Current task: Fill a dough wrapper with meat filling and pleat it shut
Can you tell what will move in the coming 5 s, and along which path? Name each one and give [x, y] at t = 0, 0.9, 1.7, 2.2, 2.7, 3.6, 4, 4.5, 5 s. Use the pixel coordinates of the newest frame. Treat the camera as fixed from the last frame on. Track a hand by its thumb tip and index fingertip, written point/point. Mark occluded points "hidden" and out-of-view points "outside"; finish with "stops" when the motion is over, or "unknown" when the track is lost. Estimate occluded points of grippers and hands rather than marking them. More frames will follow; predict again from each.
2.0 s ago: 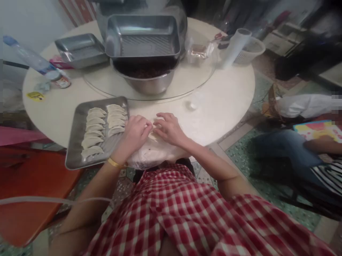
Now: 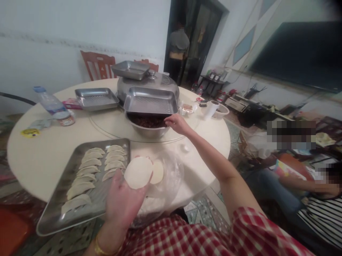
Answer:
round dough wrapper: [138, 172] [139, 171] [142, 177] [131, 185] [131, 177] [131, 178] [132, 177] [133, 177] [130, 179]
metal spoon: [166, 122] [168, 119] [166, 123] [168, 120] [170, 117] [172, 115] [172, 115] [167, 116] [170, 116]
left hand: [120, 168]/[135, 155] [123, 167]/[137, 154] [124, 171]/[140, 160] [111, 179]/[130, 169] [109, 172]/[131, 158] [111, 175]/[130, 161] [112, 173]/[130, 160] [116, 174]/[132, 160] [111, 175]/[130, 160]

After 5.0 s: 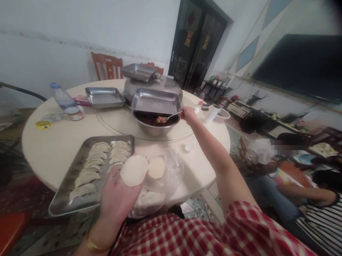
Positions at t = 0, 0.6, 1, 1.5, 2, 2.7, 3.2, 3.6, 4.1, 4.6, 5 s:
round dough wrapper: [134, 171] [145, 168] [144, 172] [140, 173] [142, 172] [143, 172] [142, 173] [145, 172] [143, 173] [150, 184] [151, 193]
metal spoon: [173, 116] [165, 138] [152, 148] [148, 160] [154, 158] [155, 152] [154, 155] [158, 153] [162, 155] [173, 116] [172, 117]
portion of meat filling: [161, 120] [153, 159] [144, 166] [136, 170] [138, 169] [140, 168] [140, 169] [143, 171] [142, 170] [149, 182] [150, 192]
left hand: [117, 165]/[134, 154] [130, 163]/[146, 152] [130, 166]/[145, 156] [127, 165]/[141, 158] [134, 163]/[142, 158] [138, 167]/[145, 156] [138, 167]/[143, 156] [147, 170]/[146, 162] [132, 164]/[143, 156] [139, 174]/[151, 167] [140, 183]/[155, 175]
right hand: [178, 103]/[178, 104] [166, 116]/[168, 125] [148, 129]/[153, 141] [157, 155]/[154, 159] [173, 150]/[167, 155] [175, 140]/[169, 146] [173, 144]/[168, 149] [181, 145]/[175, 149] [181, 143]/[176, 149] [183, 111]/[179, 115] [173, 115]/[173, 119]

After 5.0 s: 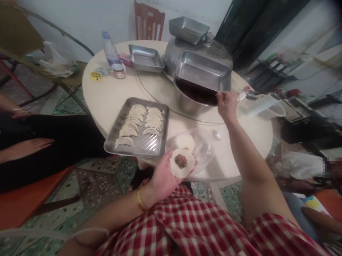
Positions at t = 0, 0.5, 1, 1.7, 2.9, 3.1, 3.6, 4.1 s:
round dough wrapper: [182, 163] [185, 163] [191, 155] [184, 151] [184, 151] [183, 150] [183, 148] [187, 153]
metal spoon: [215, 95] [230, 95] stops
portion of meat filling: [181, 161] [184, 161] [191, 153] [184, 149] [180, 150] [181, 147] [184, 146] [187, 152]
left hand: [173, 150]/[188, 149] [176, 150]/[189, 149] [186, 142]/[193, 137] [173, 137]/[188, 136] [169, 135]/[184, 135] [167, 134]/[184, 132] [169, 132]/[186, 132] [173, 137]/[193, 137]
right hand: [219, 92]/[216, 97] [237, 101]/[233, 98] [238, 126]/[230, 125] [259, 128]/[246, 125] [205, 173]/[197, 159] [200, 180]/[191, 166] [234, 129]/[231, 123] [245, 136]/[236, 123]

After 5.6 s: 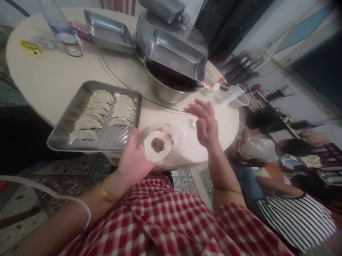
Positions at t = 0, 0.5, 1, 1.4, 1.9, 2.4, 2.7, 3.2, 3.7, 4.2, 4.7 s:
round dough wrapper: [157, 146] [159, 145] [163, 147] [150, 150] [152, 142] [155, 140] [155, 140] [154, 140] [156, 144] [153, 143] [152, 142]
portion of meat filling: [158, 145] [159, 144] [163, 146] [159, 143] [153, 139] [155, 138] [155, 138] [154, 139] [155, 142] [152, 141] [152, 140]
left hand: [138, 129]/[164, 129] [143, 127]/[165, 127] [145, 130]/[168, 128] [139, 131]/[165, 130] [131, 129]/[157, 124] [134, 123]/[159, 122] [134, 123]/[157, 122] [131, 122]/[157, 121] [134, 122]/[158, 123] [132, 121]/[155, 123] [131, 122]/[154, 122]
right hand: [198, 120]/[184, 111] [204, 114]/[199, 113] [191, 148]/[173, 128] [154, 170]/[142, 146] [149, 186]/[138, 164] [156, 185]/[148, 163] [159, 186]/[148, 166] [169, 180]/[160, 167] [171, 174]/[162, 161] [171, 167]/[162, 156] [176, 161]/[170, 155]

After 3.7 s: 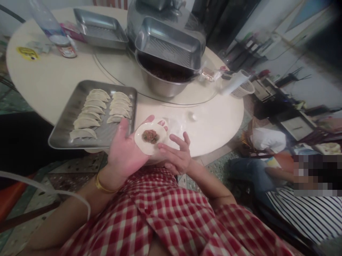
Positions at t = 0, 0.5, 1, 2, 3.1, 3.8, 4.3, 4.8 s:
round dough wrapper: [151, 138] [148, 137] [148, 136] [156, 141] [157, 146] [159, 144] [162, 144] [162, 143]
portion of meat filling: [151, 137] [148, 135] [147, 135] [155, 139] [157, 142] [159, 144] hidden hidden
left hand: [126, 117]/[153, 117] [125, 117]/[150, 117] [124, 117]/[149, 117] [140, 120]/[160, 122] [157, 133]/[166, 134] [159, 144]/[163, 129] [167, 142]/[167, 129] [166, 142]/[167, 127]
right hand: [167, 167]/[157, 155] [167, 160]/[158, 149] [172, 154]/[165, 148] [163, 151]/[160, 151] [161, 148]/[160, 146] [161, 157]/[158, 155] [160, 157]/[158, 154] [158, 154]/[156, 153]

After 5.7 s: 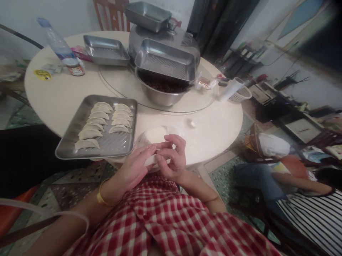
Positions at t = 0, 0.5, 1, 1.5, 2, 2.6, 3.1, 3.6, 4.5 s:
round dough wrapper: [153, 158] [153, 156] [153, 149] [148, 146] [155, 144] [153, 147] [148, 149] [143, 151] [143, 153]
left hand: [161, 146]/[167, 147] [156, 141]/[165, 143] [155, 144]/[159, 136] [155, 148]/[152, 140] [154, 144]/[156, 139] [144, 149]/[146, 148] [142, 153]/[142, 152] [131, 152]/[137, 146] [137, 151]/[139, 151]
right hand: [161, 155]/[157, 155] [160, 151]/[156, 147] [160, 148]/[157, 146] [156, 145]/[156, 142] [152, 149]/[149, 136] [153, 149]/[150, 142] [146, 152]/[145, 145] [143, 152]/[142, 149] [141, 155]/[138, 152]

